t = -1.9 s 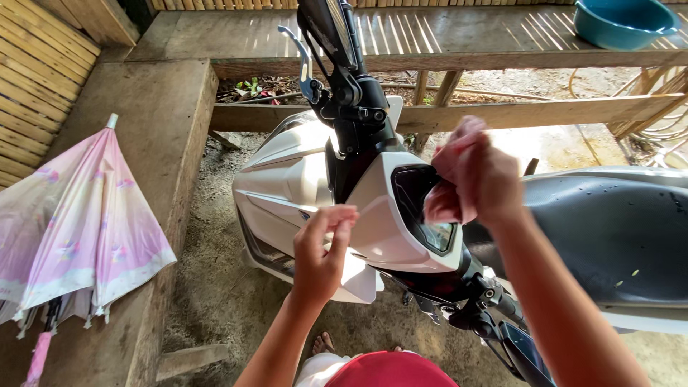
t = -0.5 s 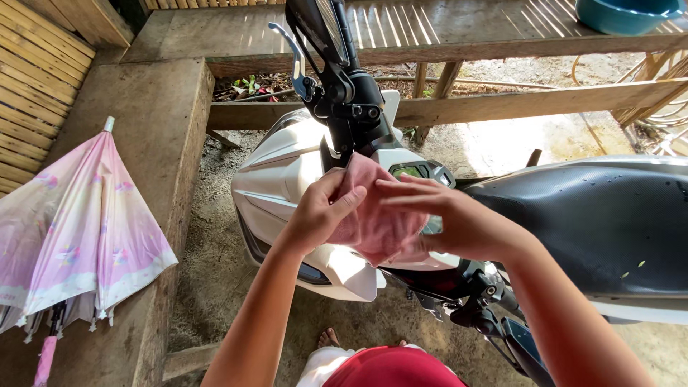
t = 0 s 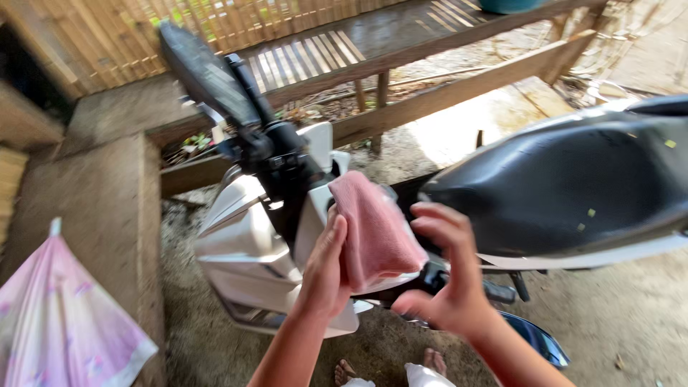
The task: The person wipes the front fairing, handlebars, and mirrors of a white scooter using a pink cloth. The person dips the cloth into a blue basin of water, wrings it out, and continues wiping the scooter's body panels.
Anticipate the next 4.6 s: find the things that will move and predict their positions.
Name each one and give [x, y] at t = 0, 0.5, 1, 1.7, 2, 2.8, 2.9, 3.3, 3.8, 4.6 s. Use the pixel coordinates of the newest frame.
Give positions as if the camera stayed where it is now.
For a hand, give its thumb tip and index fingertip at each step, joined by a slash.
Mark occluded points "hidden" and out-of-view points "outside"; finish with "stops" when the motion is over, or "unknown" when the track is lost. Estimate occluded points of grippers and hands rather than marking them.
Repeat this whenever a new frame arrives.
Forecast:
pink cloth: [374, 234] [566, 227] [639, 214] outside outside outside outside [613, 4] outside [438, 66]
left hand: [337, 218]/[357, 199] [557, 231]/[542, 203] [608, 201]/[604, 187] outside outside [687, 48]/[679, 50] [666, 40]/[662, 49] [589, 15]/[583, 13] outside [440, 75]/[426, 65]
right hand: [387, 302]/[423, 221] [611, 232]/[585, 216] outside/[660, 186] outside outside outside outside outside outside [450, 68]/[441, 54]

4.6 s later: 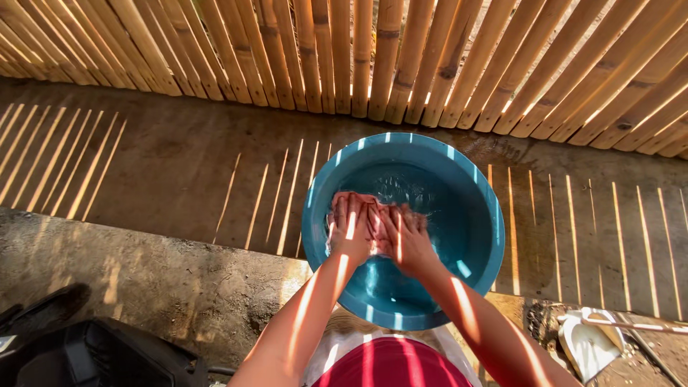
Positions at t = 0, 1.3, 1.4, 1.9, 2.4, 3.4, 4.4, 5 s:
pink cloth: [373, 223] [385, 217] [383, 225] [394, 219] [421, 211] [416, 203] [447, 202] [444, 234]
left hand: [373, 235]/[366, 203] [388, 187]/[392, 196] [386, 189]/[394, 206] [392, 243]/[387, 204] [433, 230]/[429, 192] [430, 180]/[443, 166] [422, 163]/[436, 182] [397, 216]/[409, 220]
right hand: [380, 243]/[384, 210] [385, 189]/[393, 204] [398, 177]/[402, 195] [396, 239]/[402, 215] [428, 196]/[433, 197] [395, 226]/[397, 220] [438, 210]/[445, 205] [458, 257]/[442, 212]

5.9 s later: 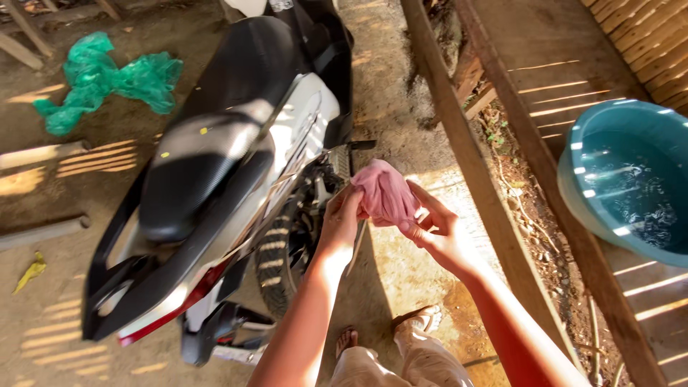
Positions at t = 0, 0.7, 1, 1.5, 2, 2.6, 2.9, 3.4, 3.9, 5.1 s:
pink cloth: [384, 195] [252, 261] [221, 269] [169, 272] [94, 203] [120, 102] [118, 77] [116, 18] outside outside
left hand: [358, 192]/[371, 187] [214, 217]/[239, 202] [182, 255]/[196, 219] [99, 232]/[119, 223] [13, 202]/[19, 169] [55, 84]/[55, 73] [65, 49]/[64, 39] outside outside outside
right hand: [402, 225]/[411, 187] [269, 273]/[269, 238] [256, 257]/[248, 240] [232, 271]/[218, 231] [160, 186]/[177, 159] [176, 87]/[206, 79] [176, 88]/[174, 75] [163, 22]/[165, 8] [180, 10]/[183, 12] outside

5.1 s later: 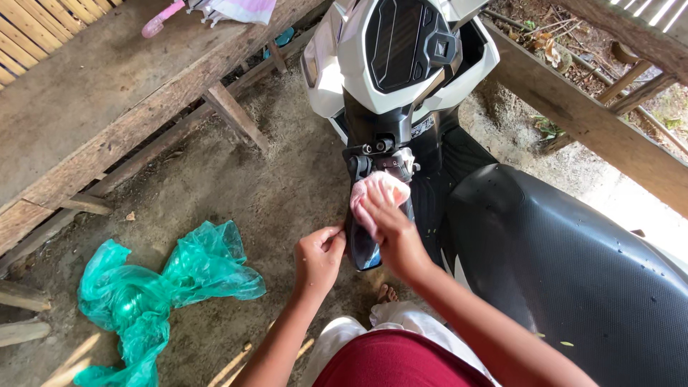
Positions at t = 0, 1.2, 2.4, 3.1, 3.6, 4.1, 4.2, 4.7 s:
pink cloth: [378, 197] [386, 191] [450, 176] [402, 124] [430, 87] [424, 58] [430, 52] [442, 63]
left hand: [342, 233]/[345, 228] [369, 144]/[359, 119] [364, 125]/[358, 108] [352, 134]/[344, 111] [357, 94]/[342, 57] [373, 87]/[336, 40] [375, 89]/[337, 41] [388, 241]/[383, 237]
right hand: [377, 234]/[358, 207] [373, 210]/[386, 192] [464, 172]/[456, 166] [418, 103]/[403, 108] [427, 91]/[430, 86] [439, 39]/[428, 40] [446, 33]/[437, 43] [451, 45]/[444, 43]

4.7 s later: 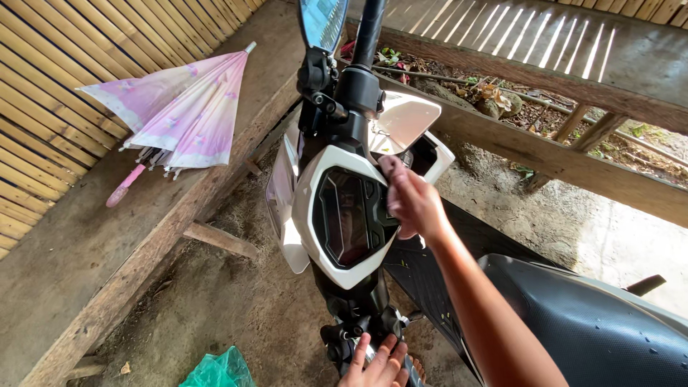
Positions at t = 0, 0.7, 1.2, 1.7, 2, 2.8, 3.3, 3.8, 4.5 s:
pink cloth: [396, 191] [356, 230] [343, 255] [325, 193] [319, 203] [336, 158] [329, 165] [366, 107] [365, 142]
left hand: [398, 371]/[392, 367] outside/[396, 374] outside/[414, 386] [315, 371]/[311, 367] [261, 351]/[263, 340] [253, 309]/[254, 290] [263, 210]/[259, 190] [310, 93]/[289, 62] [309, 97]/[297, 68]
right hand: [399, 177]/[391, 171] [335, 264]/[318, 231] [316, 295]/[296, 276] [310, 230]/[301, 212] [300, 237]/[307, 215] [289, 159]/[296, 163] [321, 181]/[337, 145] [372, 91]/[358, 114] [359, 130]/[356, 153]

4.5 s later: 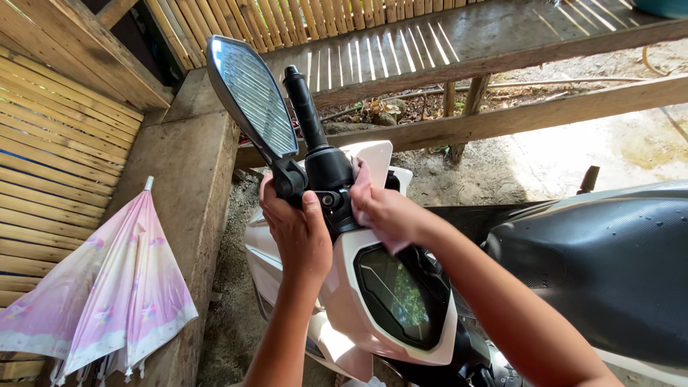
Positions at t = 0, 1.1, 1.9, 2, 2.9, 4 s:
pink cloth: [368, 199] [324, 142] [352, 182] [359, 188] [351, 154] [368, 164]
left hand: [310, 195]/[272, 174] [312, 197]/[276, 177] [312, 195]/[279, 175] [313, 196]/[278, 174] [323, 211]/[291, 180] [367, 225]/[359, 210]
right hand: [357, 191]/[362, 214] [331, 154]/[319, 152] [363, 198]/[353, 186] [364, 192]/[357, 203] [352, 160]/[343, 166] [368, 138]/[353, 156]

